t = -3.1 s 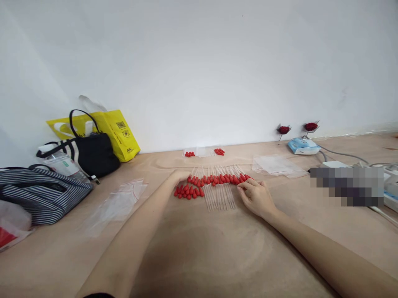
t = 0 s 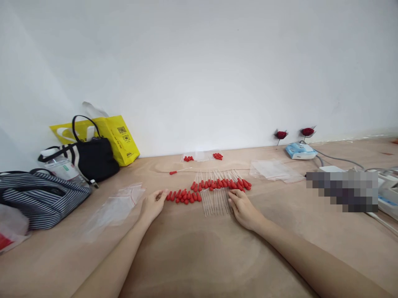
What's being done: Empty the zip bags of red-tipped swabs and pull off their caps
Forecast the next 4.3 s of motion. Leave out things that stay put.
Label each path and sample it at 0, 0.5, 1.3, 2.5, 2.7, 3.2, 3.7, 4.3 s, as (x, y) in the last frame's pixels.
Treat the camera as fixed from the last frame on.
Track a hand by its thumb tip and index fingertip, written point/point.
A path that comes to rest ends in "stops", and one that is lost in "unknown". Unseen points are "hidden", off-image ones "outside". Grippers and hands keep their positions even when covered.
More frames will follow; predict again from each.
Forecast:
red swab cap: (173, 172) (173, 172) (191, 196) (206, 215) (206, 216) (204, 216) (169, 187) (174, 192)
clear swab tube: (184, 171) (184, 171) (203, 192) (214, 215) (214, 216) (213, 216) (223, 194) (214, 200)
left hand: (167, 190)/(167, 193) (171, 175)/(171, 170) (190, 197)/(191, 195) (206, 216)/(209, 217) (205, 216)/(209, 218) (201, 214)/(206, 216) (170, 190)/(172, 181) (178, 190)/(175, 190)
right hand: (231, 199)/(226, 198) (235, 196)/(228, 196) (235, 198)/(232, 185) (218, 217)/(213, 216) (218, 218)/(214, 217) (223, 216)/(218, 215) (230, 201)/(223, 197) (215, 198)/(213, 203)

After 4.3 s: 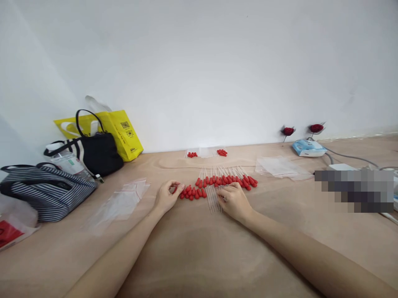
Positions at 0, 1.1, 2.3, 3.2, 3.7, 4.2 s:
red swab cap: (198, 182) (198, 182) (214, 205) (217, 209) (216, 210) (213, 209)
clear swab tube: (201, 173) (201, 173) (224, 204) (223, 210) stops
left hand: (183, 185)/(180, 185) (185, 182)/(185, 181) (212, 207)/(212, 207) (214, 209)/(217, 211) (211, 209)/(217, 213) (210, 208)/(214, 208)
right hand: (220, 194)/(218, 199) (216, 214)/(217, 204) (227, 207)/(222, 201) (228, 211)/(223, 210) (229, 211)/(223, 210) (232, 207)/(225, 205)

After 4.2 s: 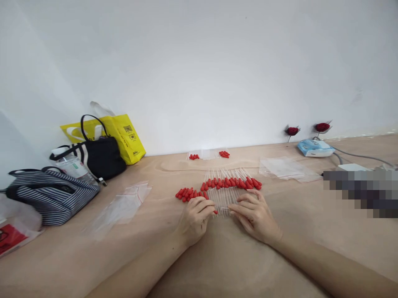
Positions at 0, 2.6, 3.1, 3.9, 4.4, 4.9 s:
red swab cap: hidden hidden (218, 206) (222, 211) (220, 213) (196, 191)
clear swab tube: hidden (199, 167) (230, 205) (228, 211) (228, 213) (244, 191)
left hand: (212, 212)/(216, 212) (204, 166)/(202, 167) (218, 210)/(218, 210) (219, 211)/(224, 211) (216, 211)/(221, 214) (196, 195)/(200, 188)
right hand: (235, 211)/(228, 209) (244, 197)/(240, 192) (233, 210)/(227, 196) (232, 212)/(226, 211) (233, 213)/(228, 213) (252, 197)/(243, 190)

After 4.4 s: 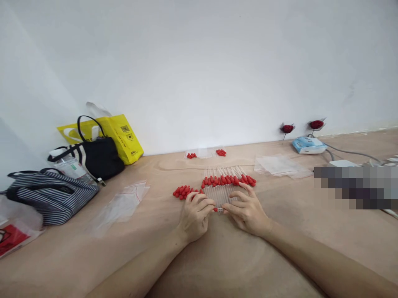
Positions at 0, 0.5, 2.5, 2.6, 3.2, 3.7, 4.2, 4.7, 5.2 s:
red swab cap: (215, 209) (192, 189) hidden hidden hidden hidden hidden hidden hidden
clear swab tube: (222, 209) (238, 189) hidden hidden hidden hidden hidden hidden hidden
red swab cap: hidden hidden hidden (200, 182) (213, 205) (215, 207) (218, 212) stops
clear swab tube: hidden hidden hidden (200, 172) (223, 204) (222, 207) (224, 212) stops
left hand: (211, 209)/(216, 211) (192, 194)/(196, 186) unknown
right hand: (227, 210)/(222, 209) (246, 194)/(238, 188) (242, 195)/(238, 195) (241, 197)/(238, 196) (230, 205)/(226, 191) (229, 208)/(219, 206) (226, 212)/(223, 213) (227, 212)/(223, 212) (231, 211)/(221, 211)

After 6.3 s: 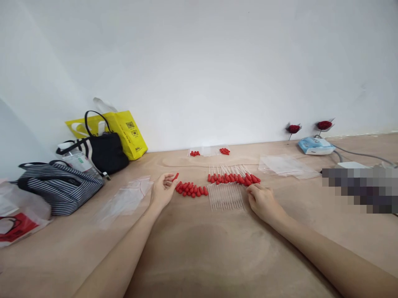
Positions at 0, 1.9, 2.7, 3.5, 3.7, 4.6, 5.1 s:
red swab cap: (210, 179) (205, 168) (217, 201) (219, 208) (219, 209) (178, 176) (181, 179)
clear swab tube: hidden (208, 161) (226, 201) (225, 208) (225, 209) (238, 185) (237, 190)
left hand: (178, 180)/(174, 176) (204, 171)/(204, 174) (217, 205)/(219, 198) (217, 207)/(220, 210) (216, 207)/(221, 210) (179, 179)/(180, 174) (183, 181)/(182, 180)
right hand: (252, 193)/(247, 196) (247, 190)/(245, 192) (231, 202)/(226, 201) (230, 208)/(226, 207) (230, 209)/(226, 207) (246, 190)/(241, 187) (240, 194)/(238, 193)

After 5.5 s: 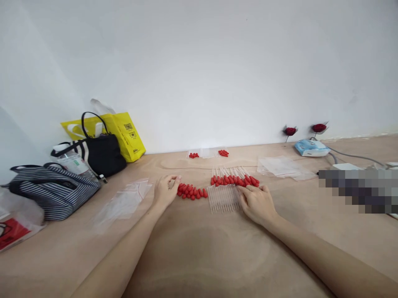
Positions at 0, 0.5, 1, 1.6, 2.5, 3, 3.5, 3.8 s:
red swab cap: (213, 181) (210, 186) (207, 191) (215, 205) (218, 210) (219, 212) (193, 188) (181, 177)
clear swab tube: hidden hidden (220, 181) (225, 205) (225, 211) (226, 212) (241, 186) (237, 184)
left hand: (181, 178)/(181, 181) (224, 181)/(215, 181) (212, 189)/(209, 191) (213, 207)/(212, 202) (215, 209)/(217, 212) (212, 209)/(217, 212) (196, 194)/(201, 185) (183, 181)/(180, 176)
right hand: (243, 194)/(239, 192) (254, 188)/(250, 188) (250, 190)/(247, 182) (231, 204)/(224, 204) (228, 212)/(223, 210) (234, 212)/(228, 210) (249, 191)/(241, 185) (243, 188)/(238, 189)

